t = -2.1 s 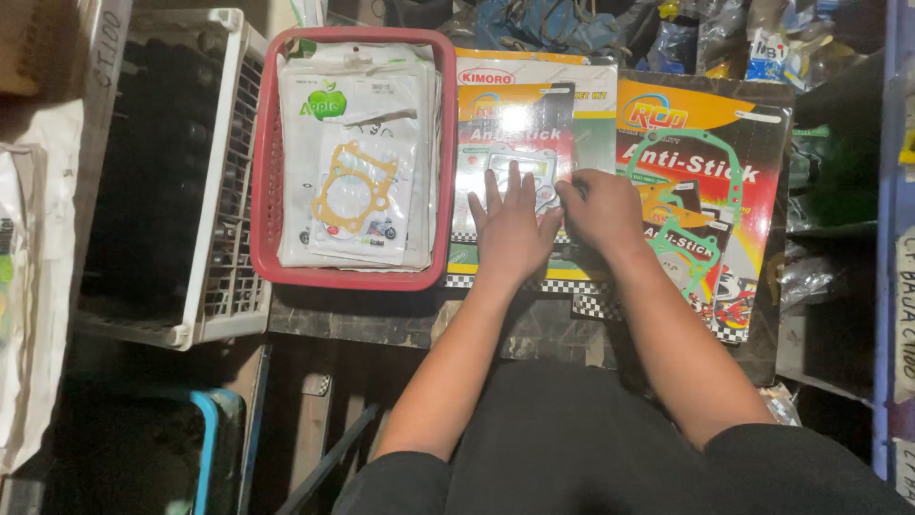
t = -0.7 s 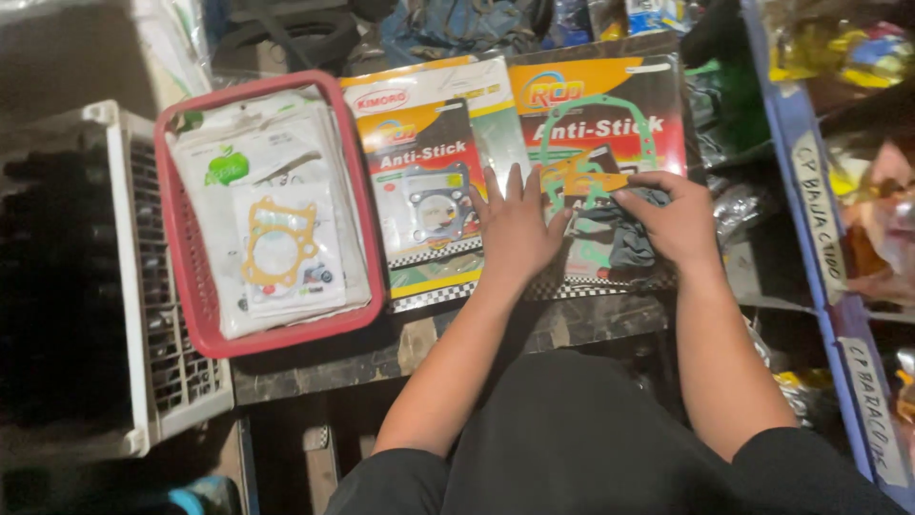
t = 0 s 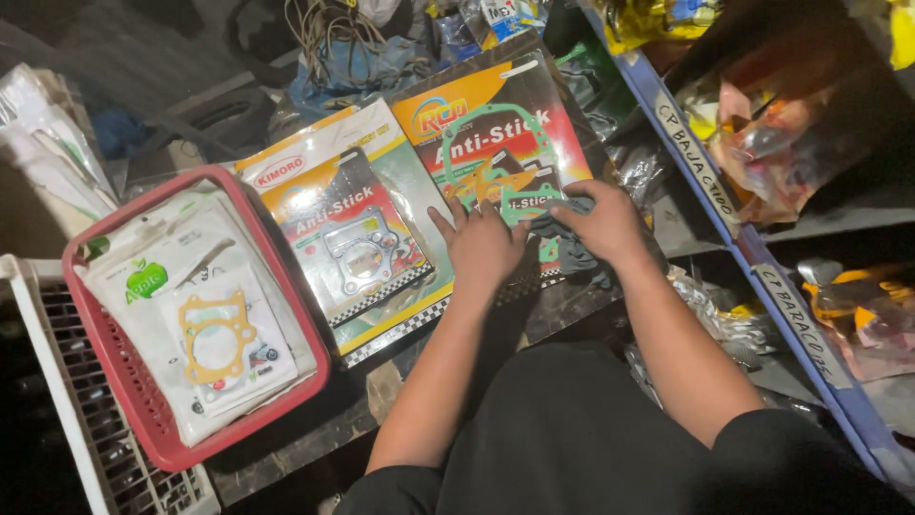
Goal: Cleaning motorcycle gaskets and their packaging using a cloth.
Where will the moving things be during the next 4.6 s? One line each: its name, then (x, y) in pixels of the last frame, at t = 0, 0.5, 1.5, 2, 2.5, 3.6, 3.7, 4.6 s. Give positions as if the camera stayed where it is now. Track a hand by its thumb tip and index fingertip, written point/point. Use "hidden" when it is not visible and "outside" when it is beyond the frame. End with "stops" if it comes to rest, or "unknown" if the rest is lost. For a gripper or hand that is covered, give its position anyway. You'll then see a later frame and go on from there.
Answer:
grey cleaning cloth: (572, 237) (568, 244) (502, 217) (506, 150) (472, 182) (533, 164) (554, 148) (520, 186)
small Anti-Stick pack with green gasket: (532, 220) (534, 215) (497, 197) (507, 199) (509, 192) (525, 198) stops
left hand: (528, 225)/(483, 205) (533, 216)/(487, 187) (462, 188)/(464, 182) (493, 231)/(491, 178) (481, 222)/(484, 179) (510, 230)/(508, 160) (503, 226)/(502, 157) (508, 190)/(509, 169)
right hand: (554, 213)/(567, 195) (551, 220)/(565, 198) (527, 249)/(491, 205) (500, 167)/(502, 133) (455, 193)/(462, 166) (524, 148)/(525, 111) (547, 138)/(552, 109) (505, 182)/(508, 153)

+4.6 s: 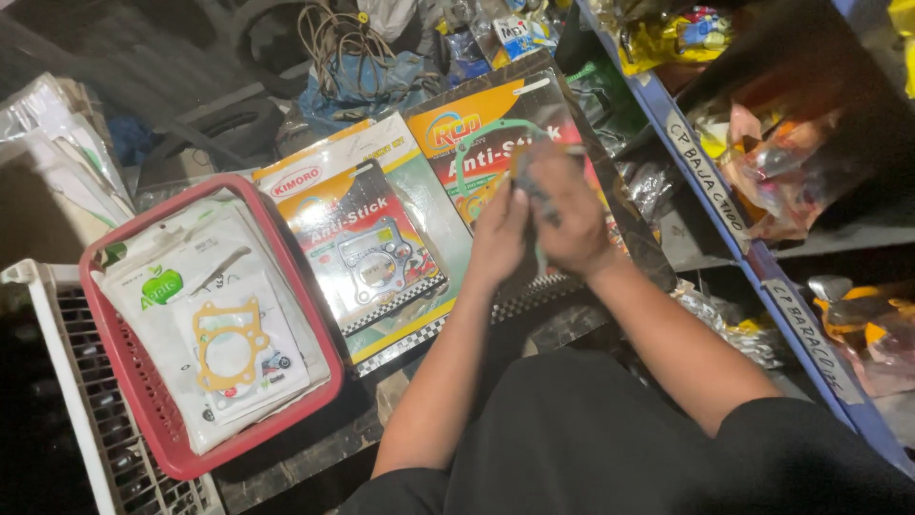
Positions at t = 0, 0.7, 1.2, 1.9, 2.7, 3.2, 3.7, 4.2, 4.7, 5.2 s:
grey cleaning cloth: (536, 193) (530, 203) (536, 186) (547, 208) (600, 200) (570, 225) (556, 181) (533, 199) (536, 239) (560, 164)
small Anti-Stick pack with green gasket: (543, 207) (520, 194) (518, 193) (529, 196) (529, 178) (538, 204) (531, 210) (518, 193) (518, 195) (530, 206)
left hand: (523, 198)/(523, 177) (481, 182)/(493, 164) (482, 180)/(495, 160) (492, 179)/(505, 166) (522, 176)/(456, 137) (505, 182)/(529, 177) (507, 192)/(506, 177) (488, 171)/(486, 152) (486, 174)/(480, 158) (502, 182)/(493, 156)
right hand: (521, 189)/(525, 160) (521, 215)/(521, 172) (527, 191)/(527, 155) (534, 219)/(521, 191) (576, 195)/(588, 158) (545, 228)/(550, 179) (547, 202)/(550, 154) (525, 213)/(521, 203) (530, 255)/(532, 246) (541, 176)/(539, 158)

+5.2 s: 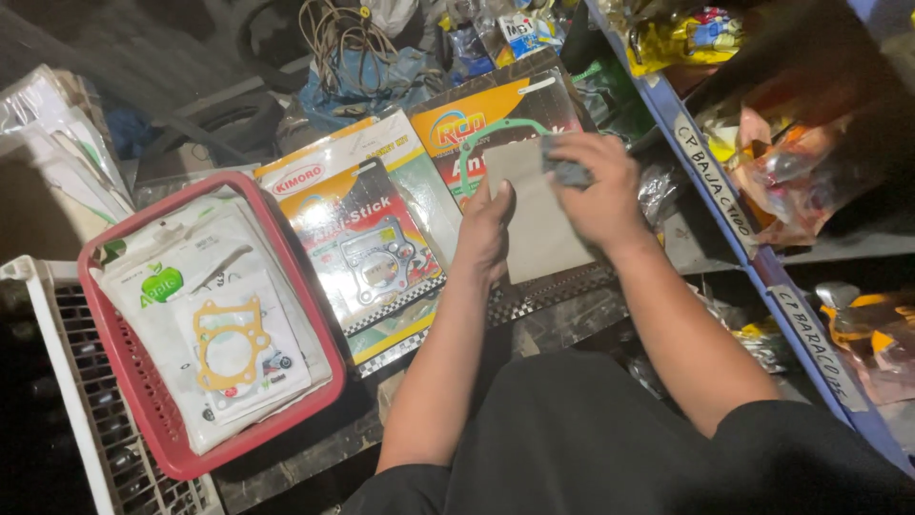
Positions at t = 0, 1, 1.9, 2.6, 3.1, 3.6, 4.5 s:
grey cleaning cloth: (566, 166) (501, 189) (526, 190) (567, 169) (552, 206) (530, 259) (556, 231)
small Anti-Stick pack with green gasket: (536, 207) (538, 206) (526, 193) (541, 207) (533, 194) (508, 175) (516, 183)
left hand: (508, 184)/(498, 158) (517, 202)/(522, 164) (507, 184)/(505, 149) (517, 194)/(520, 150) (517, 182)/(507, 142) (490, 170)/(453, 136) (496, 178)/(464, 147)
right hand: (547, 178)/(545, 159) (504, 197)/(482, 189) (529, 197)/(506, 180) (560, 186)/(555, 154) (549, 213)/(535, 183) (537, 306)/(513, 260) (545, 233)/(543, 215)

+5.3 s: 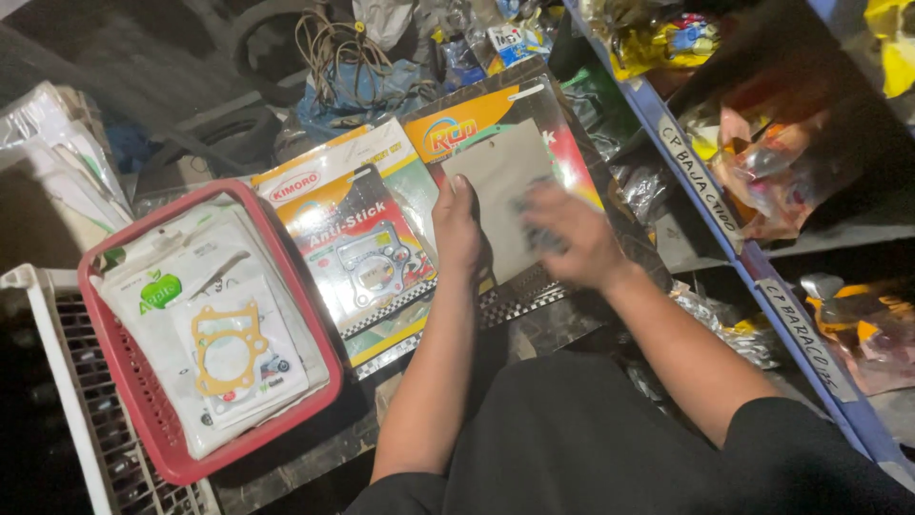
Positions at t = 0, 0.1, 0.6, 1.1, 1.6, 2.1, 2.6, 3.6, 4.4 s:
grey cleaning cloth: (540, 226) (585, 209) (595, 232) (607, 230) (590, 232) (523, 241) (434, 272) (499, 239) (555, 227)
small Anti-Stick pack with green gasket: (509, 197) (511, 196) (535, 183) (535, 187) (520, 178) (461, 201) (370, 243) (358, 251) (358, 251)
small Anti-Stick pack with green gasket: hidden hidden hidden hidden hidden hidden (495, 246) (495, 246) (520, 222)
left hand: (462, 181)/(464, 163) (461, 179)/(454, 156) (556, 176)/(516, 151) (503, 183)/(511, 202) (504, 199)/(446, 153) (510, 247)/(482, 210) (417, 276)/(382, 252) (470, 255)/(430, 231) (542, 252)/(500, 226)
right hand: (528, 241)/(519, 209) (580, 207)/(571, 177) (569, 221)/(574, 197) (594, 202)/(585, 174) (564, 196)/(568, 184) (498, 207)/(497, 201) (399, 243)/(397, 235) (476, 213)/(482, 200) (535, 234)/(550, 198)

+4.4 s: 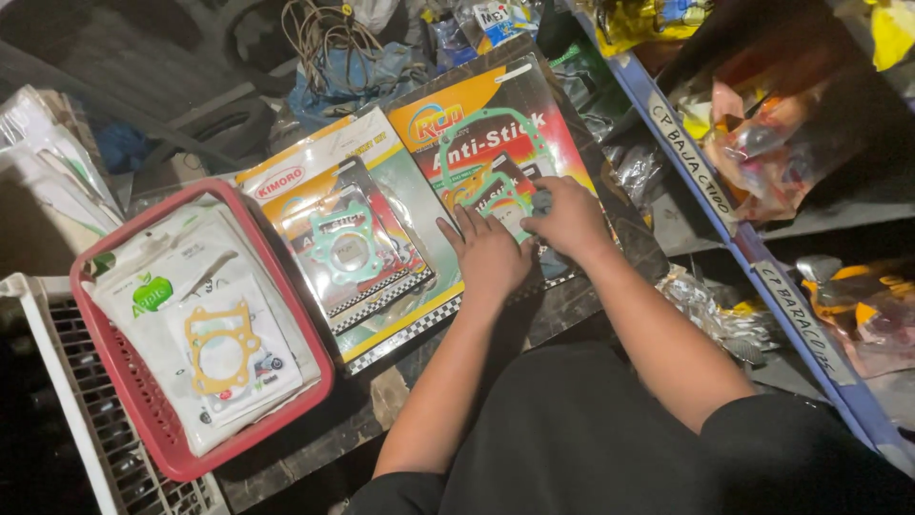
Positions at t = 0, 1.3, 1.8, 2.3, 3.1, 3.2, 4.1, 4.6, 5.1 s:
grey cleaning cloth: (543, 217) (537, 149) (499, 158) (494, 163) (529, 160) (507, 187) (522, 169) (494, 229) (532, 184)
small Anti-Stick pack with green gasket: (506, 215) (513, 191) (524, 197) (519, 200) (523, 196) (524, 197) (501, 192) (490, 184) (497, 194)
left hand: (530, 244)/(487, 219) (496, 206)/(471, 163) (509, 209)/(499, 163) (503, 217)/(505, 184) (511, 214)/(501, 163) (501, 215)/(492, 161) (459, 191)/(459, 160) (448, 188)/(445, 159) (459, 190)/(467, 163)
right hand: (523, 225)/(537, 187) (529, 178)/(544, 126) (503, 184)/(487, 151) (503, 189)/(481, 161) (526, 171)/(518, 136) (505, 206)/(489, 181) (528, 181)/(511, 165) (505, 248)/(484, 244) (536, 192)/(519, 179)

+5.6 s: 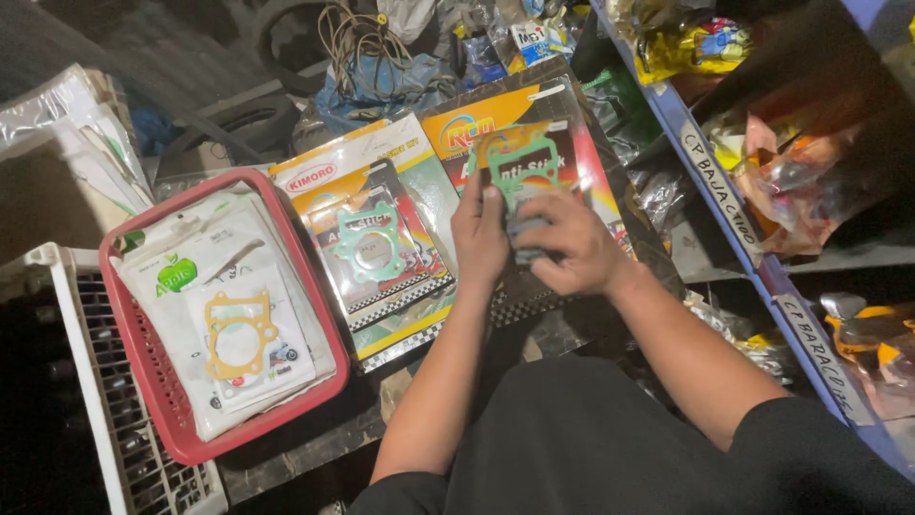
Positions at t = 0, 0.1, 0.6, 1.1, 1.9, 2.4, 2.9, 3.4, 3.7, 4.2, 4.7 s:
grey cleaning cloth: (525, 233) (551, 214) (530, 208) (564, 186) (531, 248) (545, 195) (536, 238) (540, 215) (541, 203) (537, 230) (522, 242)
left hand: (484, 194)/(485, 159) (491, 194)/(495, 164) (500, 194)/(499, 165) (493, 194)/(504, 165) (493, 197)/(494, 168) (495, 197)/(503, 169) (481, 200)/(486, 175) (496, 198)/(499, 172) (496, 197)/(498, 172) (496, 199)/(498, 174) (485, 193)/(483, 165)
right hand: (534, 255)/(513, 245) (557, 228)/(537, 218) (541, 224)/(518, 212) (568, 196)/(550, 184) (536, 268)/(520, 257) (555, 206)/(537, 203) (552, 252)/(534, 253) (552, 228)/(533, 224) (554, 217)/(534, 207) (549, 246)/(532, 236) (531, 259)/(516, 249)

